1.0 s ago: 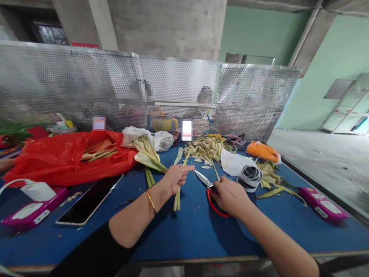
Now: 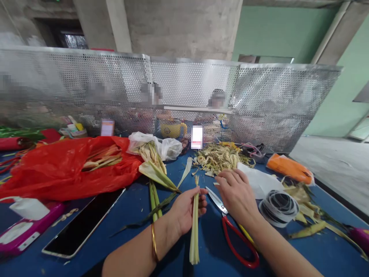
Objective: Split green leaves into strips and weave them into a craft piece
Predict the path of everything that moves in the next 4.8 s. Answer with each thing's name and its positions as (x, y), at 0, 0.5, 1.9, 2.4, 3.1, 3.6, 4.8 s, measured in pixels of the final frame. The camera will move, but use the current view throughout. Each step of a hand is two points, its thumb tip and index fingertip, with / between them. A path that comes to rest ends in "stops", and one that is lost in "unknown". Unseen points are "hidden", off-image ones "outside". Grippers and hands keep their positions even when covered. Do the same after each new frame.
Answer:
pale green leaf strips: (195, 215) (198, 214) (206, 223) (210, 209) (201, 218) (215, 214) (199, 214)
left hand: (198, 188)/(205, 192) (199, 183)/(207, 185) (208, 198)/(209, 198) (215, 195)/(219, 207) (208, 200)/(208, 201) (219, 214)/(225, 218) unknown
right hand: (219, 184)/(214, 181) (197, 214)/(194, 214) (210, 201)/(203, 197) (212, 189)/(211, 190) (204, 213)/(200, 218) (211, 193)/(212, 198) (204, 206)/(204, 212)

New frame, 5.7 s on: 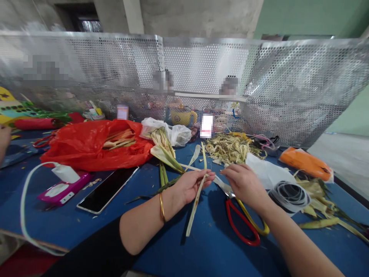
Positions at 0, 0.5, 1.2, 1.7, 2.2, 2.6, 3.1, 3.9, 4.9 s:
pale green leaf strips: (202, 183) (211, 190) (215, 197) (201, 176) (207, 179) (213, 181) (217, 180) (212, 180) (219, 179)
left hand: (208, 171)/(212, 173) (224, 192)/(225, 195) (222, 190)/(224, 198) (203, 169)/(208, 168) unknown
right hand: (225, 177)/(217, 178) (219, 177)/(218, 176) (219, 180)/(217, 184) (212, 188)/(209, 191) (207, 194)/(203, 194) (218, 177)/(220, 181) (219, 175)/(222, 180) (215, 188)/(208, 189) (223, 174)/(228, 187)

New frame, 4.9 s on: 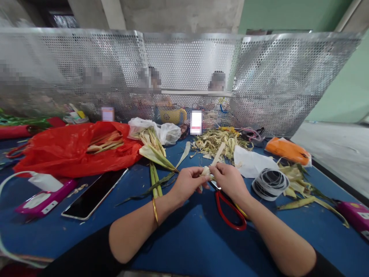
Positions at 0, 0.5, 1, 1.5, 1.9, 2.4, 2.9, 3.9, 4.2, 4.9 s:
pale green leaf strips: (208, 172) (199, 168) (201, 168) (204, 170) (203, 171) (203, 171) (203, 172) (212, 188) (217, 190) (218, 196)
left hand: (214, 177)/(212, 176) (205, 169)/(202, 169) (205, 171)/(206, 172) (205, 174)/(207, 174) (204, 175)/(207, 176) (206, 175)/(208, 175) (205, 174)/(207, 175) (214, 187)/(214, 193) (221, 195)/(222, 202) (222, 204)/(224, 209)
right hand: (211, 167)/(216, 179) (214, 174)/(208, 173) (215, 161)/(217, 169) (212, 175)/(217, 184) (211, 173)/(214, 181) (210, 174)/(215, 184) (211, 174)/(216, 185) (206, 177)/(211, 180) (207, 175)/(211, 176) (206, 177)/(212, 180)

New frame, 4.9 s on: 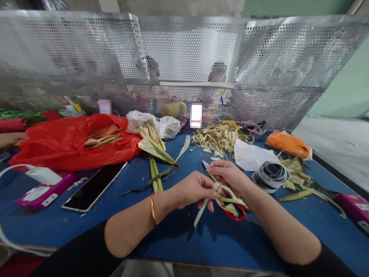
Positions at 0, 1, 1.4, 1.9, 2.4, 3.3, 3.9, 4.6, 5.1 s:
pale green leaf strips: (218, 189) (217, 188) (200, 164) (198, 164) (199, 164) (199, 166) (206, 180) (204, 173) (203, 167)
left hand: (222, 196)/(223, 201) (226, 194)/(222, 203) (210, 167)/(206, 171) (208, 166)/(202, 170) (208, 164)/(203, 168) (204, 163)/(202, 166) (217, 175)/(212, 186) (214, 171)/(210, 178) (206, 162)/(205, 169)
right hand: (206, 170)/(212, 173) (225, 147)/(226, 154) (210, 168)/(215, 173) (202, 175)/(199, 175) (200, 180)/(201, 184) (206, 171)/(211, 180) (205, 166)/(210, 175) (206, 166)/(211, 176) (207, 168)/(205, 168)

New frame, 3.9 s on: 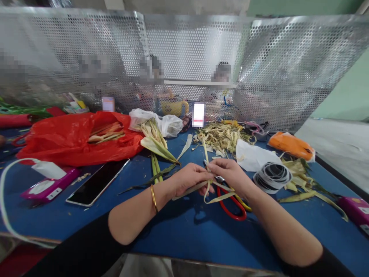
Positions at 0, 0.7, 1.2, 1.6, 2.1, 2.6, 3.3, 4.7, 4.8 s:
pale green leaf strips: (208, 178) (206, 172) (205, 166) (205, 165) (204, 164) (203, 166) (203, 165) (205, 173) (205, 173)
left hand: (220, 174)/(214, 185) (216, 170)/(212, 178) (209, 161)/(207, 168) (213, 170)/(210, 169) (209, 159)/(206, 168) (210, 160)/(208, 167) (212, 164)/(208, 167) (213, 172)/(210, 176) (213, 171)/(209, 175)
right hand: (208, 165)/(213, 174) (208, 166)/(213, 175) (210, 167)/(207, 167) (202, 180)/(202, 183) (202, 178)/(201, 183) (201, 185)/(202, 191) (201, 182)/(196, 182) (211, 159)/(217, 174) (213, 157)/(219, 176)

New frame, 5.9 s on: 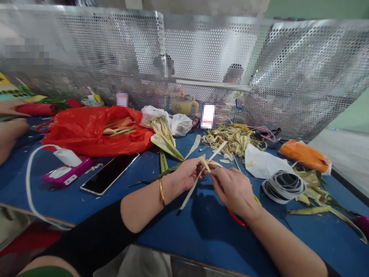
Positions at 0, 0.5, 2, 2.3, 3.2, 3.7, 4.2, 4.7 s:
pale green leaf strips: (205, 165) (206, 165) (208, 162) (206, 164) (218, 166) (210, 167) (214, 166) (215, 166)
left hand: (208, 156)/(213, 163) (211, 158)/(211, 165) (218, 162)/(214, 158) (214, 162)/(209, 159) (227, 174)/(219, 173) (216, 164)/(211, 164) (219, 165)/(214, 167) (219, 167)/(217, 167)
right hand: (214, 176)/(211, 177) (204, 185)/(199, 183) (216, 166)/(217, 171) (214, 178)/(204, 175) (223, 167)/(224, 173) (212, 176)/(213, 182) (235, 155)/(233, 161) (221, 165)/(226, 178)

